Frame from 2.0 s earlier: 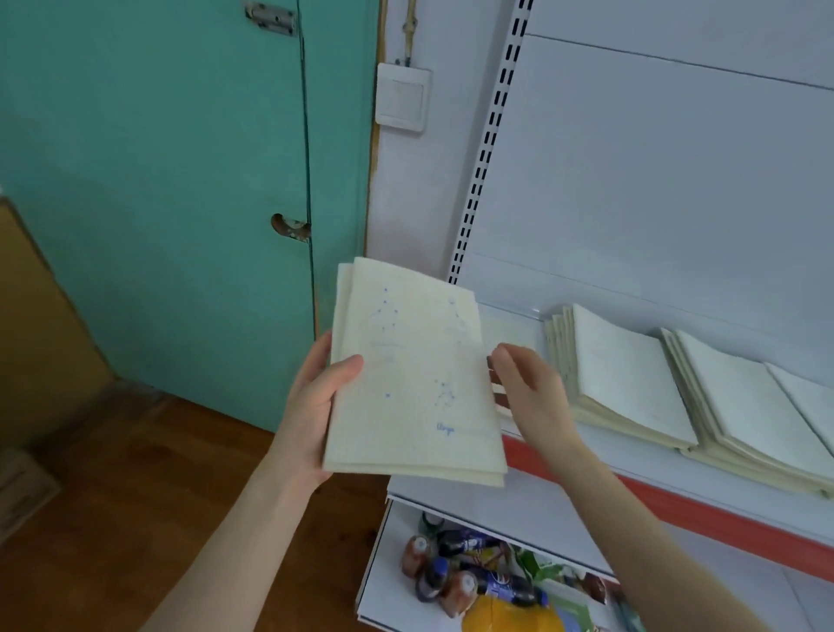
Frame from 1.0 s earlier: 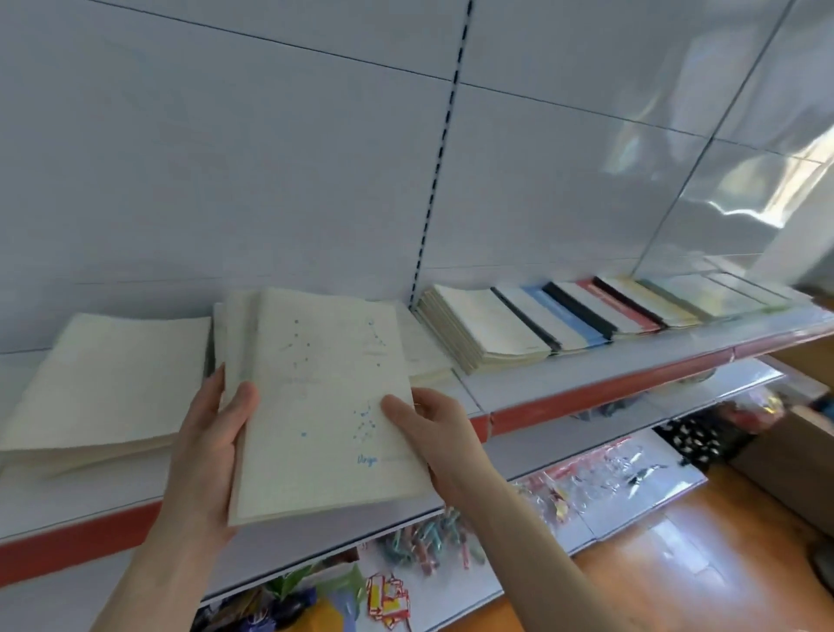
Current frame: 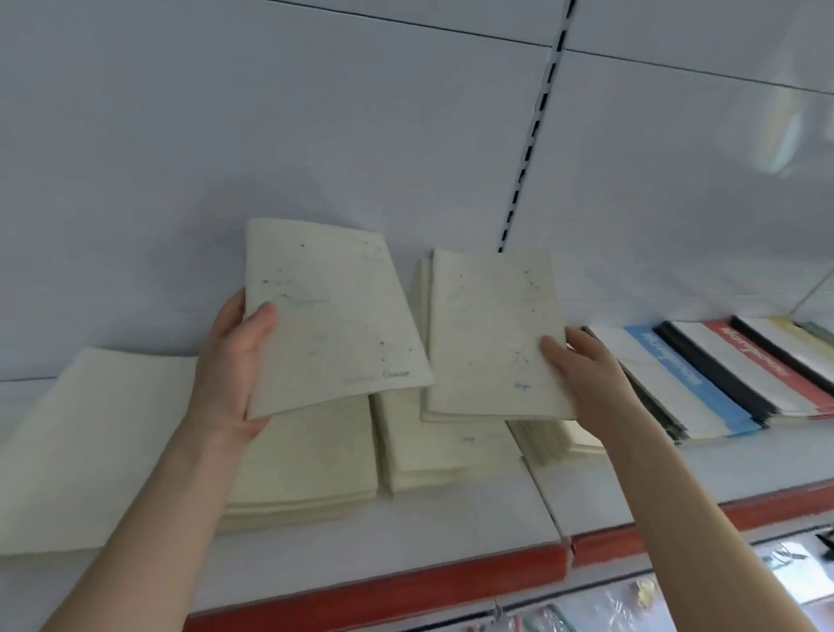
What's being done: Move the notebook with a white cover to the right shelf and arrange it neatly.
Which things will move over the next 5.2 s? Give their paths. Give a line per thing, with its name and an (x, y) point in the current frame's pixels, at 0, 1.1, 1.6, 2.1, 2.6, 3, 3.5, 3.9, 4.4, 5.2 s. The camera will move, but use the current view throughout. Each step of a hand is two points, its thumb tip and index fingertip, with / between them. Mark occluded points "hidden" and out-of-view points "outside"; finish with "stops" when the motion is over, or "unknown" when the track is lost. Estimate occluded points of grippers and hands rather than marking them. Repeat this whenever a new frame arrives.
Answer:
cream Virgo notebooks: (495, 335) (437, 372) stops
cream Cancer notebook: (332, 313) (459, 343) (569, 388) (579, 375) stops
left hand: (275, 307)/(282, 277) (417, 333)/(419, 305) (548, 379)/(523, 346) (462, 391)/(441, 395) outside outside outside outside outside unknown
right hand: (540, 339)/(531, 330) (550, 322)/(532, 331) (632, 375)/(621, 359) (492, 326)/(489, 305) (5, 429)/(38, 385) outside outside outside outside outside

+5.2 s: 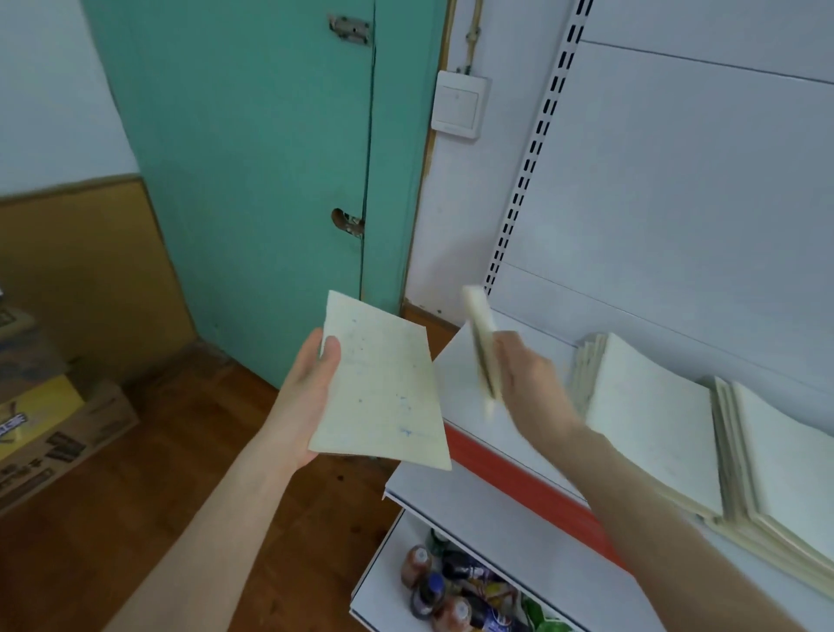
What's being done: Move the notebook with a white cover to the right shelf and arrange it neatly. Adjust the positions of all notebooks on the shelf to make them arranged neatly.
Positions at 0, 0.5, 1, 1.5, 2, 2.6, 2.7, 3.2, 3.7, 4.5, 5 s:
cream notebook with blue stars: (380, 382) (370, 455) hidden hidden hidden hidden hidden hidden hidden hidden hidden
cream notebook with blue stars: (482, 345) (419, 369) (601, 448) outside outside outside stops
stack of cream notebooks with pink stars: (652, 420) (652, 420) (652, 420) (652, 420) (652, 420) (652, 420) (652, 420) (652, 420) (642, 411) (643, 409) (609, 396)
left hand: (339, 332)/(353, 325) (401, 358)/(397, 321) (566, 421)/(573, 368) outside outside outside outside (628, 377)/(608, 340) (620, 402)/(610, 362) (619, 406)/(602, 361) (576, 387)/(572, 348)
right hand: (500, 359)/(483, 351) (420, 456)/(411, 427) (698, 477)/(658, 474) outside outside outside outside (737, 385)/(737, 362) (677, 415)/(712, 400) (657, 418)/(700, 415) (627, 408)/(662, 399)

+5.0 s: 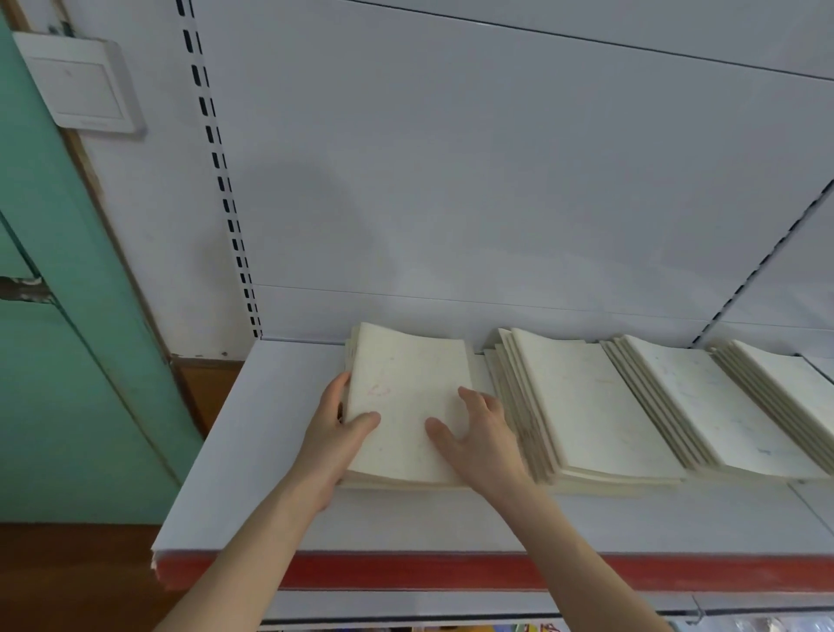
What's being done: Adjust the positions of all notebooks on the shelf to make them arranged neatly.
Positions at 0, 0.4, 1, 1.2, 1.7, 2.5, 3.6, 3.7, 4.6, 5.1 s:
stack of cream notebooks with pink stars: (410, 407) (414, 406) (428, 403) (408, 407) (388, 412) (391, 406) (399, 396) stops
left hand: (375, 413)/(360, 367) (378, 411)/(355, 367) (402, 412)/(380, 364) (374, 418)/(364, 369) (363, 390)/(348, 345) (383, 407)/(353, 350) (367, 472)/(363, 393) (365, 471)/(358, 389) (365, 456)/(354, 385) (360, 457)/(358, 389)
right hand: (430, 413)/(461, 380) (438, 401)/(467, 394) (450, 391)/(465, 392) (427, 399)/(445, 394) (411, 380)/(430, 369) (425, 403)/(459, 365) (435, 483)/(446, 395) (433, 479)/(448, 394) (434, 463)/(442, 395) (439, 459)/(442, 403)

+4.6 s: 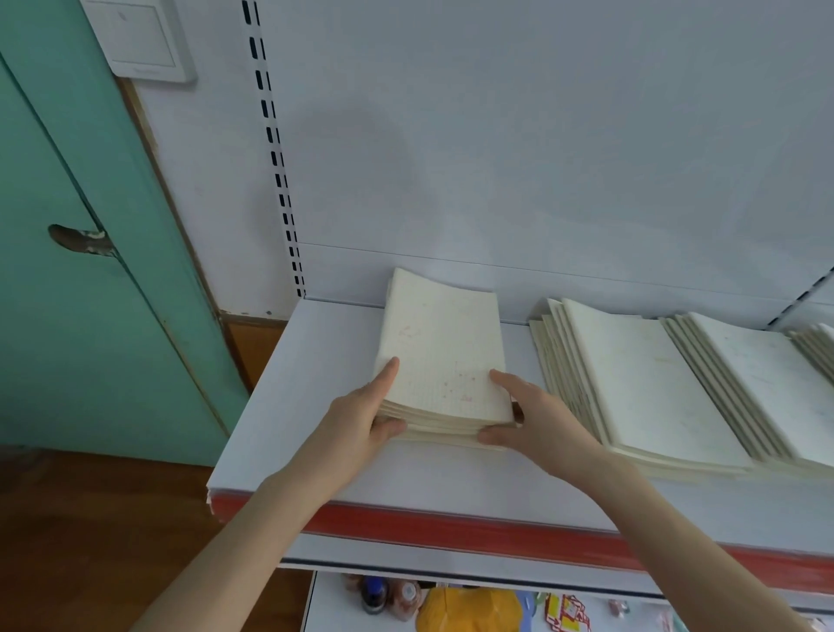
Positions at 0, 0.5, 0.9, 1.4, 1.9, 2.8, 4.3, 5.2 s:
left hand: (406, 418)/(397, 347) (401, 418)/(400, 352) (403, 432)/(403, 350) (401, 426)/(392, 345) (396, 421)/(389, 344) (407, 425)/(399, 348) (412, 339)/(412, 303) (419, 317)/(400, 272)
right hand: (476, 431)/(486, 363) (481, 427)/(486, 371) (473, 448)/(487, 362) (478, 440)/(495, 361) (475, 442)/(499, 356) (484, 439)/(495, 358) (470, 327)/(479, 321) (463, 312)/(479, 300)

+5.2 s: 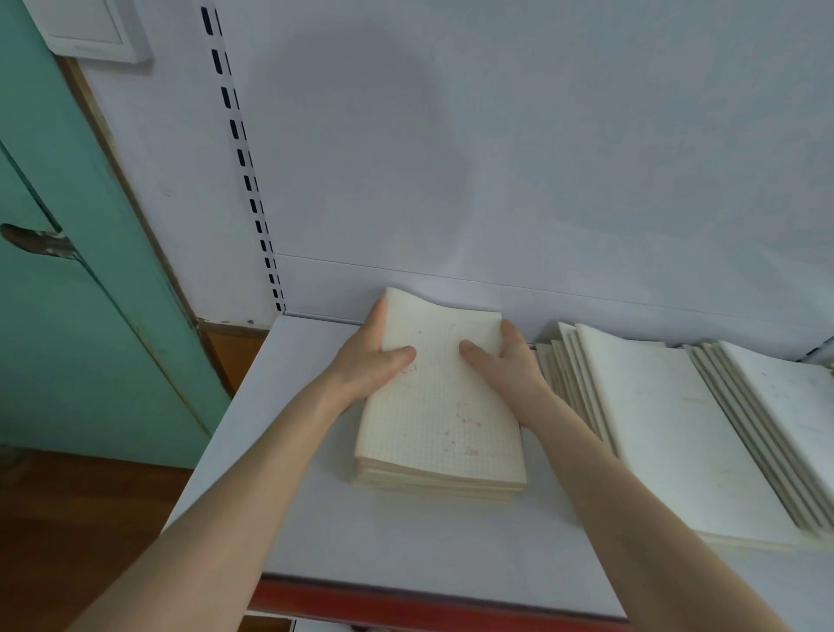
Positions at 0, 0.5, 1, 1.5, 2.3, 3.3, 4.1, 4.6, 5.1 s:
left hand: (411, 345)/(390, 290) (412, 350)/(408, 299) (408, 343)/(371, 300) (392, 420)/(366, 358) (376, 457)/(387, 375) (374, 467)/(361, 383) (380, 472)/(367, 387) (385, 470)/(374, 382) (376, 467)/(366, 383)
right hand: (463, 337)/(480, 321) (464, 332)/(488, 316) (467, 344)/(486, 334) (482, 426)/(494, 397) (482, 472)/(480, 400) (485, 488)/(501, 396) (499, 483)/(505, 409) (502, 479)/(504, 404) (495, 486)/(507, 412)

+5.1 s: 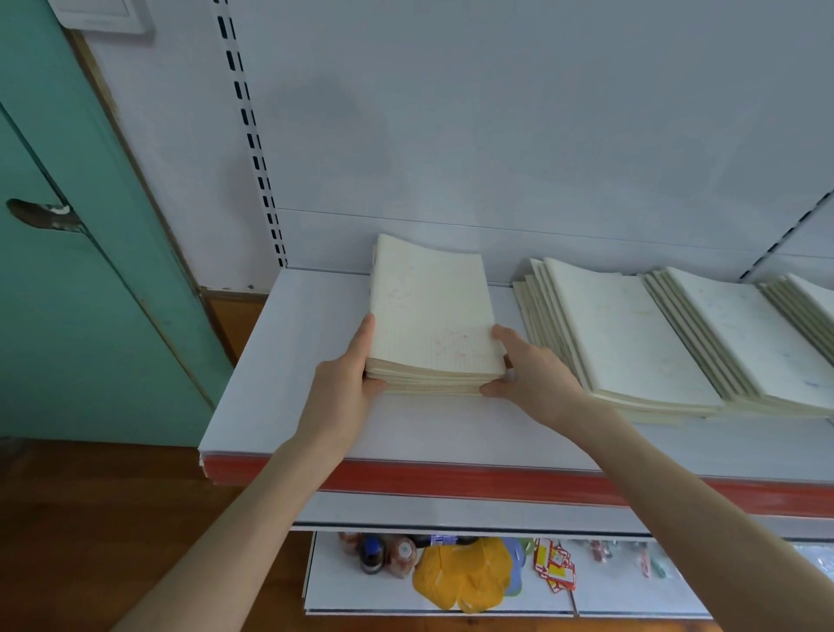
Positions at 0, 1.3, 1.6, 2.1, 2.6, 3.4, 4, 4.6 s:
left hand: (381, 376)/(368, 306) (391, 366)/(388, 313) (384, 365)/(382, 306) (398, 277)/(388, 265) (402, 281)/(396, 257) (404, 284)/(402, 257) (410, 286)/(403, 252) (408, 285)/(380, 264)
right hand: (480, 385)/(488, 329) (483, 377)/(485, 337) (483, 383)/(482, 326) (467, 277)/(485, 269) (462, 278)/(470, 275) (456, 271)/(467, 260) (452, 272)/(469, 259) (461, 284)/(469, 277)

